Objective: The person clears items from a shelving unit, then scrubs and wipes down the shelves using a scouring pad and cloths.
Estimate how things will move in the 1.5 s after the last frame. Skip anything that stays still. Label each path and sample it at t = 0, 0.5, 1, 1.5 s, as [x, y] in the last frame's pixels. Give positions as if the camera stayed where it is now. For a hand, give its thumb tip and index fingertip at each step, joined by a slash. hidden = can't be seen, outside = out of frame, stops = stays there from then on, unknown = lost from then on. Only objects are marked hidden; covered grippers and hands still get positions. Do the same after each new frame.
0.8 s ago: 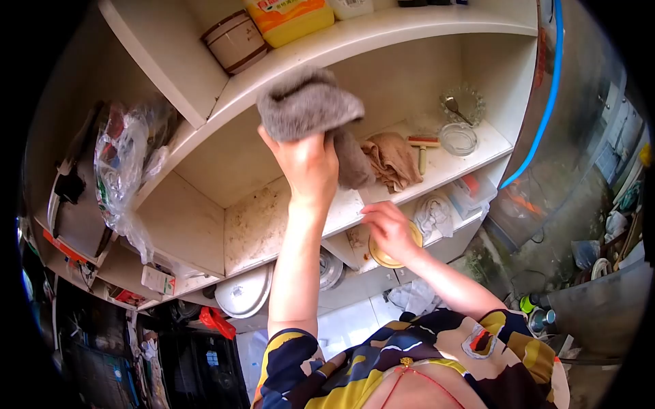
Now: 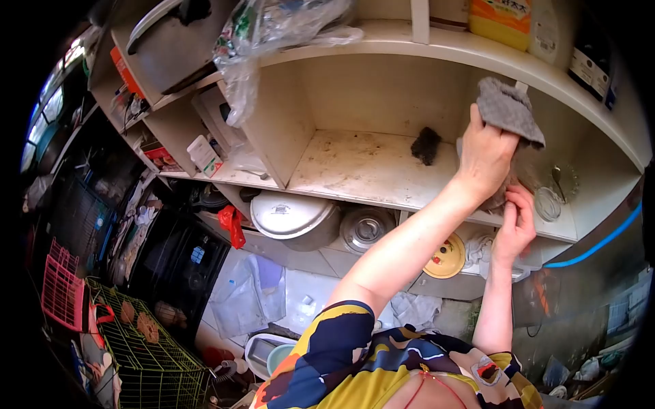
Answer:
gray cleaning cloth: [509, 115] [333, 177] [243, 115] [262, 163]
left hand: [507, 141]/[520, 127] [341, 178]/[327, 163] [239, 103]/[218, 96] [262, 153]/[244, 147]
right hand: [509, 202]/[507, 196] [478, 193]/[473, 189] [437, 185]/[431, 182] [431, 192]/[425, 189]

